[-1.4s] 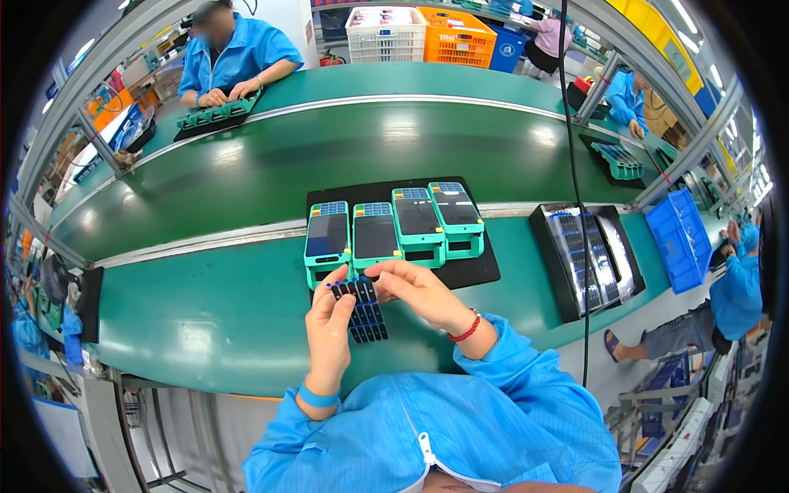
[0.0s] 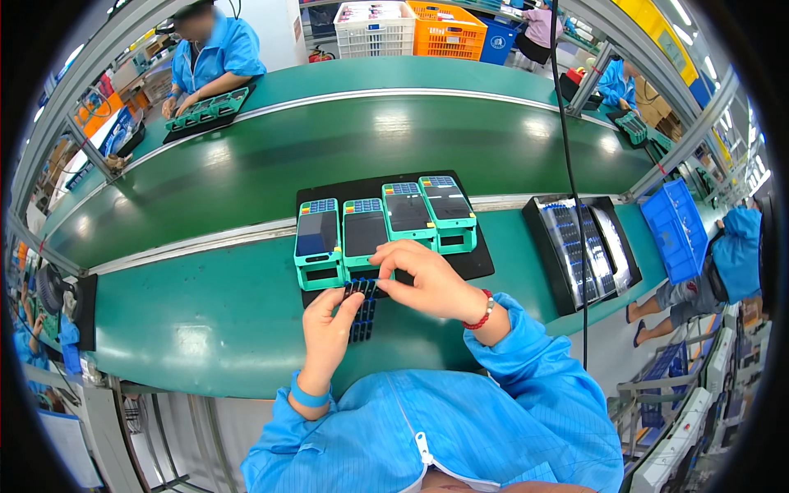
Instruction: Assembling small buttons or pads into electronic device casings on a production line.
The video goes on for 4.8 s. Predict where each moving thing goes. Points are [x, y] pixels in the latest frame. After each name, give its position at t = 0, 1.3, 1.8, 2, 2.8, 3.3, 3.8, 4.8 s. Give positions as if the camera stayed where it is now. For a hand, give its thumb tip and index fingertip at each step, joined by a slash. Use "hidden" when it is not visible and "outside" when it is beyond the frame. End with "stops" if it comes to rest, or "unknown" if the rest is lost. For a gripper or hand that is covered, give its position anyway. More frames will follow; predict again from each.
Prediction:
clear sheet of black adhesive pads: [360, 309] [357, 300] [401, 283] [417, 280] [396, 281] [414, 281] [445, 272] [441, 261]
left hand: [356, 296]/[356, 298] [352, 292]/[351, 288] [394, 290]/[386, 289] [411, 287]/[401, 284] [396, 263]/[389, 268] [412, 260]/[404, 269] [438, 270]/[432, 269] [428, 257]/[423, 251]
right hand: [382, 287]/[384, 276] [381, 281]/[388, 267] [426, 234]/[433, 230] [424, 234]/[430, 231] [426, 236]/[430, 222] [447, 250]/[451, 243] [469, 219]/[475, 218] [456, 217]/[465, 207]

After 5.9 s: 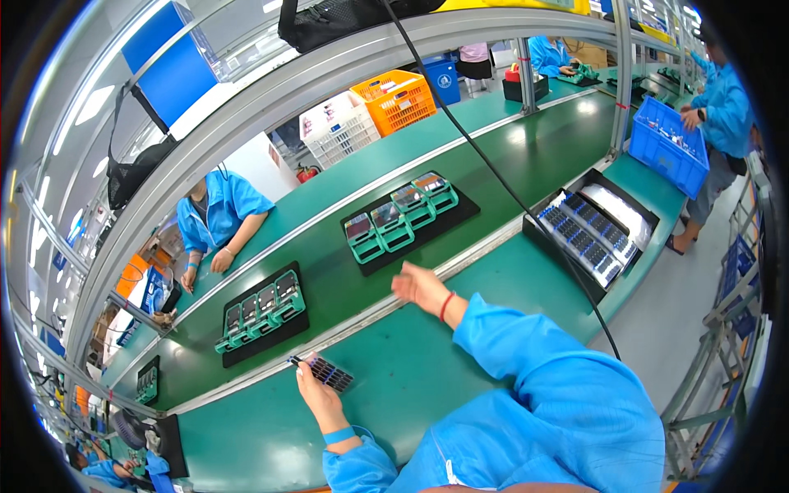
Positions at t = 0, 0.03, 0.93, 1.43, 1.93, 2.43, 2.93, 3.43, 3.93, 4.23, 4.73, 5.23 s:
clear sheet of black adhesive pads: [325, 371] [329, 372] [381, 377] [384, 377] [384, 378] [385, 378] [383, 378] [383, 379] [372, 373] [364, 368] [365, 395] [338, 374]
black foam tray: [264, 316] [264, 316] [264, 316] [264, 316] [264, 316] [264, 316] [264, 316] [264, 316] [264, 316] [290, 295] [383, 319] [389, 330]
green device casing with keypad: [231, 328] [231, 328] [231, 328] [231, 328] [231, 328] [231, 328] [231, 328] [231, 328] [231, 328] [231, 328] [319, 338] [321, 345]
green device casing with keypad: [249, 317] [249, 317] [249, 317] [249, 317] [249, 317] [249, 317] [249, 317] [249, 317] [249, 317] [249, 317] [353, 323] [358, 328]
green device casing with keypad: [268, 306] [268, 306] [268, 306] [268, 306] [268, 306] [268, 306] [268, 306] [268, 306] [268, 306] [268, 306] [379, 303] [388, 306]
green device casing with keypad: [290, 295] [290, 295] [290, 295] [290, 295] [290, 295] [290, 295] [290, 295] [290, 295] [290, 295] [290, 295] [411, 279] [414, 281]
left hand: [299, 363]/[307, 358] [302, 362]/[309, 357] [364, 359]/[370, 364] [365, 358]/[374, 363] [366, 359]/[372, 367] [366, 359]/[372, 368] [365, 359]/[372, 367] [367, 363]/[372, 369] [354, 358]/[361, 359] [345, 357]/[353, 358] [358, 390]/[354, 387] [396, 377]/[395, 366]
right hand: [403, 265]/[398, 272] [401, 271]/[396, 277] [368, 350]/[371, 354] [371, 351]/[376, 355] [371, 353]/[375, 356] [371, 353]/[375, 356] [369, 353]/[373, 357] [370, 355]/[375, 358] [353, 289]/[358, 291] [342, 295]/[347, 299] [480, 302]/[483, 299] [446, 328]/[425, 299]

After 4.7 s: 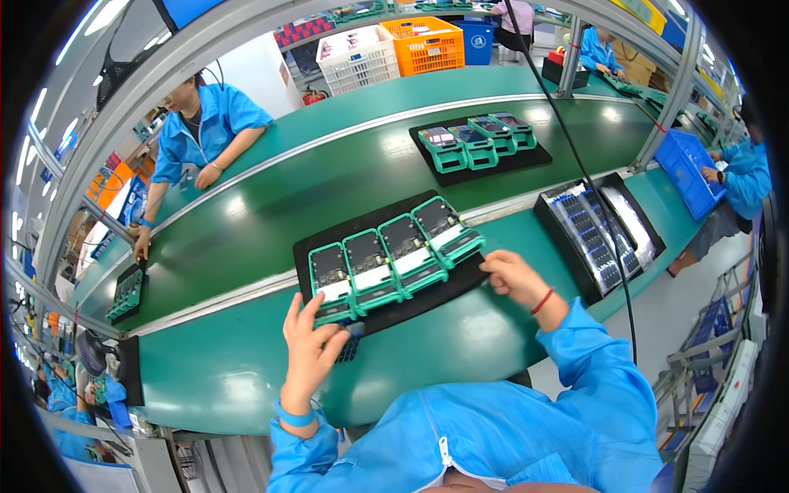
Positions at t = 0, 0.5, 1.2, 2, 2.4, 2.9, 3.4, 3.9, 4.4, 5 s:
clear sheet of black adhesive pads: [349, 343] [324, 317] [288, 275] [300, 317] [319, 324] [364, 366] [326, 354] [330, 349] [357, 362] [373, 333]
green device casing with keypad: [330, 282] [326, 286] [311, 282] [351, 272] stops
green device casing with keypad: [371, 269] [368, 272] [291, 230] [312, 283] stops
green device casing with keypad: [411, 251] [408, 252] [413, 176] [420, 237] stops
green device casing with keypad: [446, 230] [438, 231] [435, 227] [390, 256] stops
left hand: [343, 336]/[338, 332] [384, 328]/[385, 315] [269, 243]/[285, 249] [271, 301]/[281, 287] [294, 307]/[307, 300] [359, 348]/[359, 346] [315, 343]/[313, 346] [325, 344]/[316, 351] [345, 338]/[353, 336] [364, 327]/[357, 329]
right hand: [483, 266]/[485, 264] [444, 285]/[430, 250] [437, 182]/[440, 174] [445, 298]/[442, 232] [427, 293]/[421, 244] [364, 337]/[360, 325] [320, 300]/[323, 295] [325, 292]/[324, 268] [352, 329]/[345, 319] [367, 289]/[368, 283]

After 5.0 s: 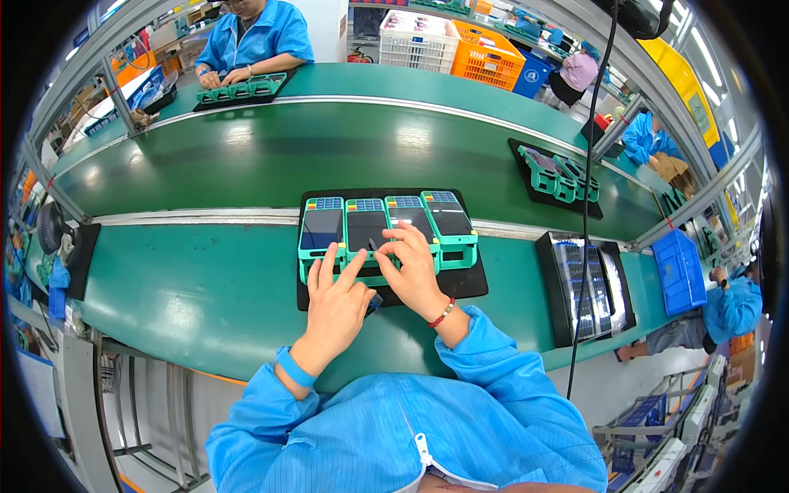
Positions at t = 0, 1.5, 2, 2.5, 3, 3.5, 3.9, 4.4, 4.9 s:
clear sheet of black adhesive pads: [374, 302] [386, 314] [389, 310] [395, 312] [391, 301] [416, 290] [417, 295] [418, 303] [455, 283]
left hand: [367, 293]/[358, 293] [396, 308]/[376, 270] [385, 301]/[382, 305] [391, 302]/[388, 306] [392, 290]/[383, 294] [410, 293]/[402, 289] [404, 293]/[397, 289] [417, 290]/[409, 293] [450, 283]/[443, 278]
right hand: [380, 257]/[385, 252] [395, 313]/[391, 296] [394, 341]/[390, 326] [406, 317]/[408, 307] [433, 294]/[439, 290] [430, 249]/[435, 246] [428, 247]/[438, 222] [434, 286]/[438, 281] [466, 238]/[471, 236]

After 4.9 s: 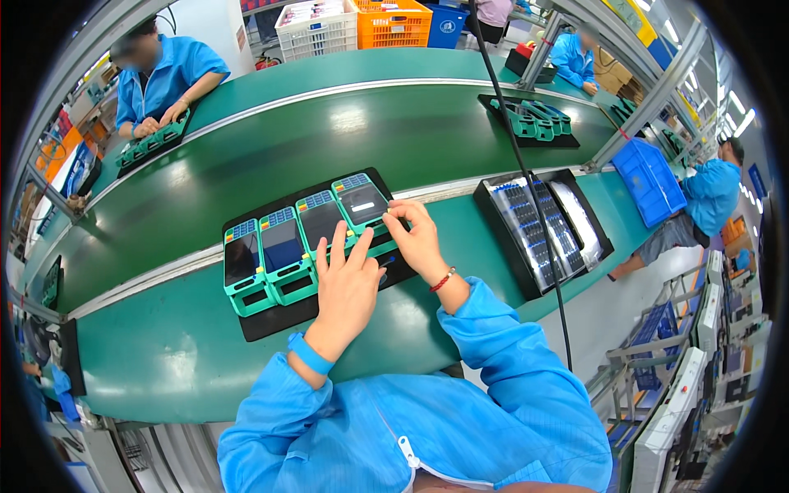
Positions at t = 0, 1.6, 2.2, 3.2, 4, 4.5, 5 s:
clear sheet of black adhesive pads: [382, 271] [264, 285] [287, 294] [287, 292] [274, 269] [285, 289] [289, 301]
black foam tray: [318, 254] [301, 161] [335, 143] [335, 143] [335, 143] [343, 135] [336, 134]
green device casing with keypad: [286, 251] [276, 156] [314, 134] stops
green device casing with keypad: [245, 265] [242, 167] [282, 143] [282, 143] [282, 143] [288, 135] [279, 140]
green device casing with keypad: [365, 210] [337, 127] [362, 120] [362, 120] [362, 120] [384, 110] [380, 112]
green device casing with keypad: [324, 226] [307, 140] [332, 131] [332, 131] [332, 131] [355, 118] [350, 120]
left hand: [378, 273]/[368, 271] [236, 267]/[242, 249] [261, 274]/[273, 266] [272, 274]/[285, 272] [265, 280]/[278, 267] [271, 271]/[284, 264] [279, 280]/[282, 292]
right hand: [385, 219]/[390, 215] [295, 178]/[298, 189] [372, 409]/[336, 402] [452, 430]/[438, 426] [304, 356]/[281, 348] [280, 180]/[275, 186] [292, 284]/[296, 278]

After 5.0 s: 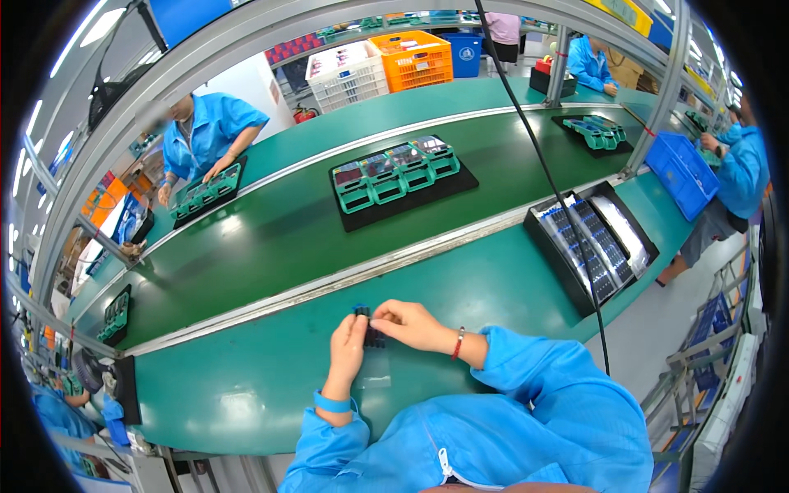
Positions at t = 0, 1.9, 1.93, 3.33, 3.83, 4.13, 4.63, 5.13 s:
clear sheet of black adhesive pads: [371, 335] [264, 346] [260, 347] [327, 375] hidden hidden hidden [292, 301]
green device casing with keypad: [182, 205] [182, 205] [182, 205] [277, 334] [285, 327] [288, 329] [325, 318] [318, 296]
green device casing with keypad: [196, 196] [196, 196] [196, 196] [196, 196] [347, 305] [344, 304] [361, 282] [291, 281]
green device casing with keypad: [212, 187] [212, 187] [212, 187] [212, 187] [383, 292] [377, 292] [385, 271] [418, 245]
green device casing with keypad: [228, 179] [228, 179] [228, 179] [228, 179] [415, 265] [410, 270] [418, 264] [391, 268]
left hand: [361, 317]/[364, 328] [235, 338]/[247, 343] [232, 340]/[245, 345] [329, 374]/[327, 367] [354, 356]/[351, 346] [356, 354]/[350, 348] [345, 318]/[338, 313] [277, 304]/[287, 296]
right hand: [374, 320]/[376, 314] [266, 269]/[269, 273] [259, 269]/[262, 272] [455, 287]/[461, 265] [422, 323]/[409, 294] [412, 324]/[397, 294] [418, 284]/[412, 255] [430, 255]/[416, 250]

